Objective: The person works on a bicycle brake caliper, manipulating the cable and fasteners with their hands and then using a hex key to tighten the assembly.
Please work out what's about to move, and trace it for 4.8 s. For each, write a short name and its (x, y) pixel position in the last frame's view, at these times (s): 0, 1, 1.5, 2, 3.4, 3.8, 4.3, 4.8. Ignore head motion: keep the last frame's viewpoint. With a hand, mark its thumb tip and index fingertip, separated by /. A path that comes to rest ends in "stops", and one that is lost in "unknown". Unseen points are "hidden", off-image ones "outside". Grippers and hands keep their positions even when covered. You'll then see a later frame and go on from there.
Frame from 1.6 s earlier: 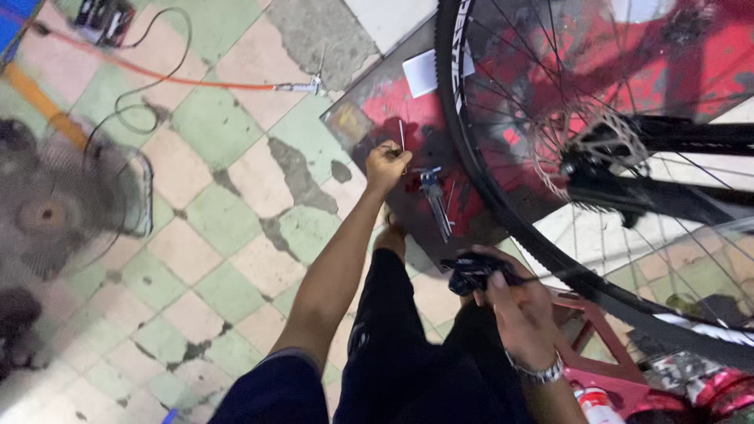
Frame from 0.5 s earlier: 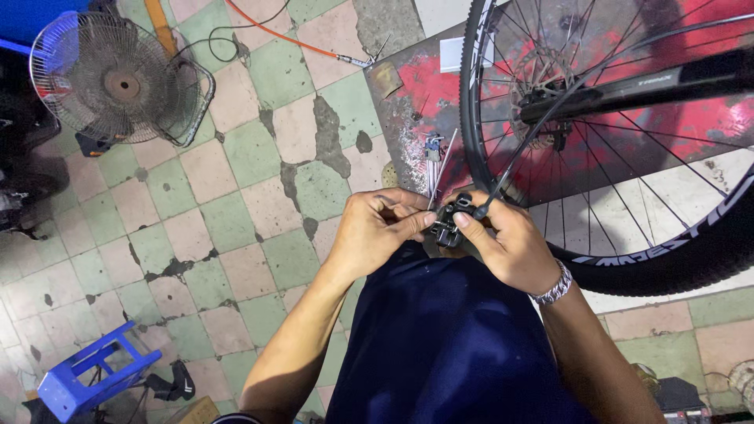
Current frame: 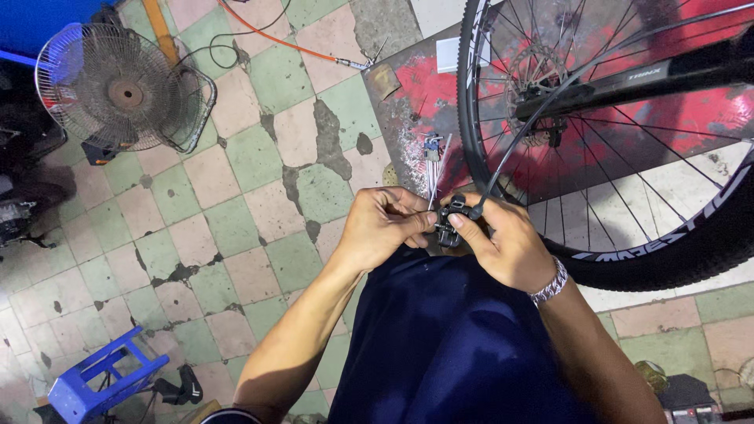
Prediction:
black brake caliper with cable: (452, 223) (485, 223) (502, 231) (503, 253) (521, 247) (511, 248) (479, 226) (462, 213)
long silver hex key: (439, 174) (359, 176) (392, 194) (448, 180) hidden hidden hidden hidden
thin silver hex key: (450, 167) (450, 167) (450, 167) (450, 167) hidden (459, 168) (449, 194) (418, 241)
left hand: (433, 217)/(429, 214) (381, 168)/(387, 161) (407, 195)/(412, 188) (452, 195)/(451, 197) (460, 193)/(460, 194) (468, 187)/(455, 186) (433, 195)/(447, 185) (440, 211)/(437, 199)
right hand: (455, 217)/(451, 201) (491, 210)/(483, 207) (511, 224)/(508, 215) (515, 253)/(512, 242) (534, 248)/(526, 235) (528, 252)/(522, 236) (489, 230)/(475, 218) (478, 215)/(462, 195)

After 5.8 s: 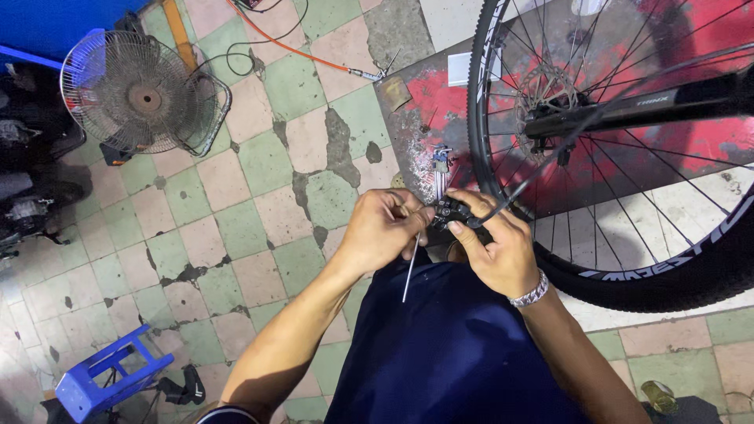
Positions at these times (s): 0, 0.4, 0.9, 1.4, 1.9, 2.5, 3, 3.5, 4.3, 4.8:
thin silver hex key: (411, 266) (460, 163) (416, 218) (403, 260) (438, 219) (427, 243) (420, 261) (418, 259) (436, 228) (433, 256)
left hand: (433, 213)/(422, 229) (428, 210)/(433, 193) (417, 227)/(420, 215) (423, 235)/(423, 225) (431, 205)/(449, 190) (419, 231)/(439, 228) (403, 250)/(430, 254) (403, 258)/(427, 263) (436, 210)/(435, 220) (443, 226)/(432, 238)
right hand: (454, 221)/(457, 191) (451, 223)/(443, 214) (448, 229)/(445, 231) (453, 226)/(447, 217) (453, 226)/(449, 220) (461, 225)/(455, 219) (463, 224)/(455, 217) (461, 223)/(456, 213) (457, 224)/(459, 207) (462, 216)/(464, 203)

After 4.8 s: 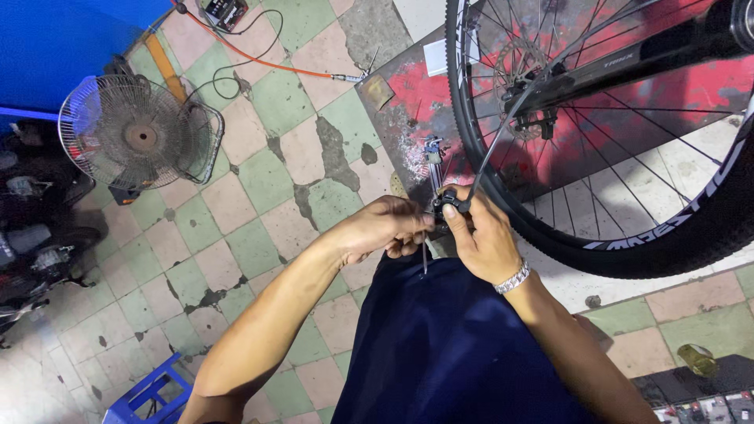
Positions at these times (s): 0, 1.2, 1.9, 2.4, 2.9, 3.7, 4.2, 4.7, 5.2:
black brake caliper with cable: (447, 207) (466, 179) (499, 203) (564, 218) (571, 180) (567, 158) (562, 161) (558, 172) (558, 172)
thin silver hex key: (424, 251) hidden hidden (457, 188) (439, 197) (432, 192) (430, 194) (411, 186) (423, 177)
left hand: (431, 220)/(422, 233) (446, 185)/(447, 197) (418, 174)/(423, 188) (456, 179)/(454, 193) (438, 198)/(433, 212) (433, 196)/(427, 211) (432, 194)/(427, 205) (420, 175)/(417, 178) (428, 167)/(422, 157)
right hand: (448, 207)/(449, 193) (468, 170)/(467, 169) (482, 196)/(484, 192) (536, 216)/(559, 219) (544, 196)/(570, 193) (551, 184)/(577, 190) (544, 186)/(572, 195) (504, 218)/(523, 217) (456, 186)/(459, 183)

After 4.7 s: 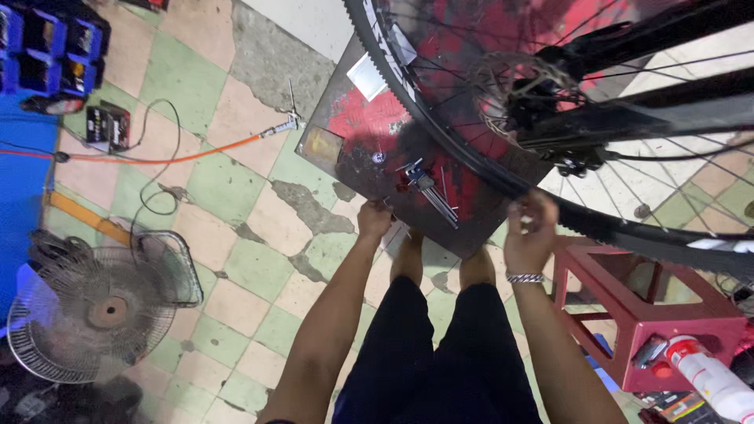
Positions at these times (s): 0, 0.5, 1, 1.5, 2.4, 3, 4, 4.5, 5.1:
thin silver hex key: (397, 221) (403, 202) (410, 205) (406, 190) stops
small black bolt: hidden hidden hidden (492, 210) (546, 165) (538, 158) (539, 156) (540, 155) (489, 170)
left hand: (397, 198)/(396, 200) (399, 180)/(387, 173) (406, 184)/(394, 177) (485, 215)/(489, 206) (499, 165)/(503, 160) (493, 164)/(497, 164) (479, 161)/(486, 164) (486, 158)/(494, 163) (482, 164)/(482, 163)
right hand: (513, 203)/(533, 192) (440, 188)/(442, 183) (433, 169)/(432, 162) (503, 217)/(503, 204) (547, 168)/(560, 162) (539, 162)/(550, 163) (535, 157)/(519, 169) (546, 162)/(538, 166) (496, 178)/(494, 172)

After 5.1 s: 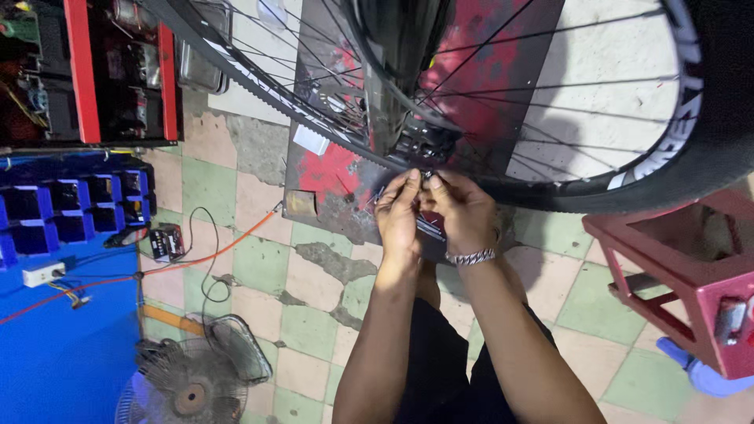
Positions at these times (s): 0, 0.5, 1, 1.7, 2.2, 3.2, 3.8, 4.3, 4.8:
small black bolt: (426, 175) (437, 162) (426, 159) (410, 160) (408, 161) (422, 164) hidden hidden hidden
left hand: (412, 173)/(416, 172) (404, 172)/(408, 171) (398, 177)/(404, 175) (387, 174)/(395, 171) (389, 176)/(394, 171) (372, 224)/(369, 227) (381, 220)/(372, 232) (392, 234)/(391, 233) (397, 228)/(393, 227)
right hand: (434, 181)/(434, 176) (442, 165)/(442, 162) (428, 164)/(429, 162) (416, 163)/(408, 167) (416, 162)/(411, 163) (429, 169)/(424, 169) (434, 206)/(429, 207) (448, 236)/(451, 229) (417, 207)/(426, 206)

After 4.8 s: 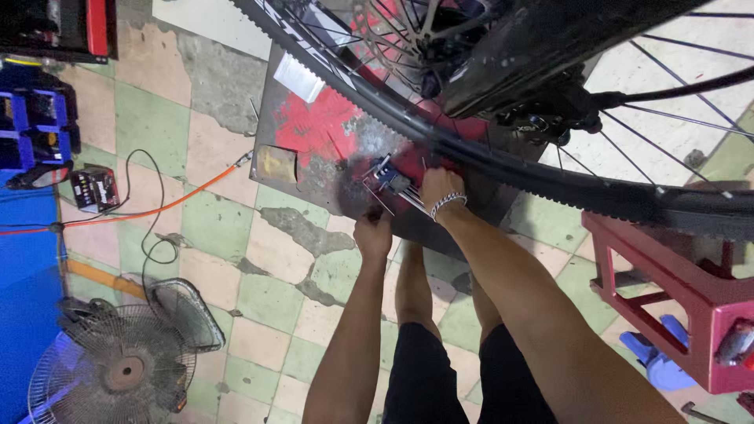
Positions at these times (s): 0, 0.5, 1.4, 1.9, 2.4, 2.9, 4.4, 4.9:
long silver hex key: (424, 165) (428, 172) (525, 155) (533, 155) (536, 158) (519, 151) stops
left hand: (389, 204)/(383, 201) (411, 196)/(408, 198) (518, 145)/(510, 140) (503, 137)/(500, 138) (506, 137)/(500, 147) (511, 140)/(505, 157) (510, 139)/(505, 150) (516, 133)/(495, 150)
right hand: (416, 182)/(426, 181) (423, 186)/(435, 182) (545, 190)/(547, 172) (545, 175)/(549, 157) (566, 182)/(562, 151) (530, 136)/(514, 145) (530, 150)/(513, 144) (529, 170)/(548, 147)

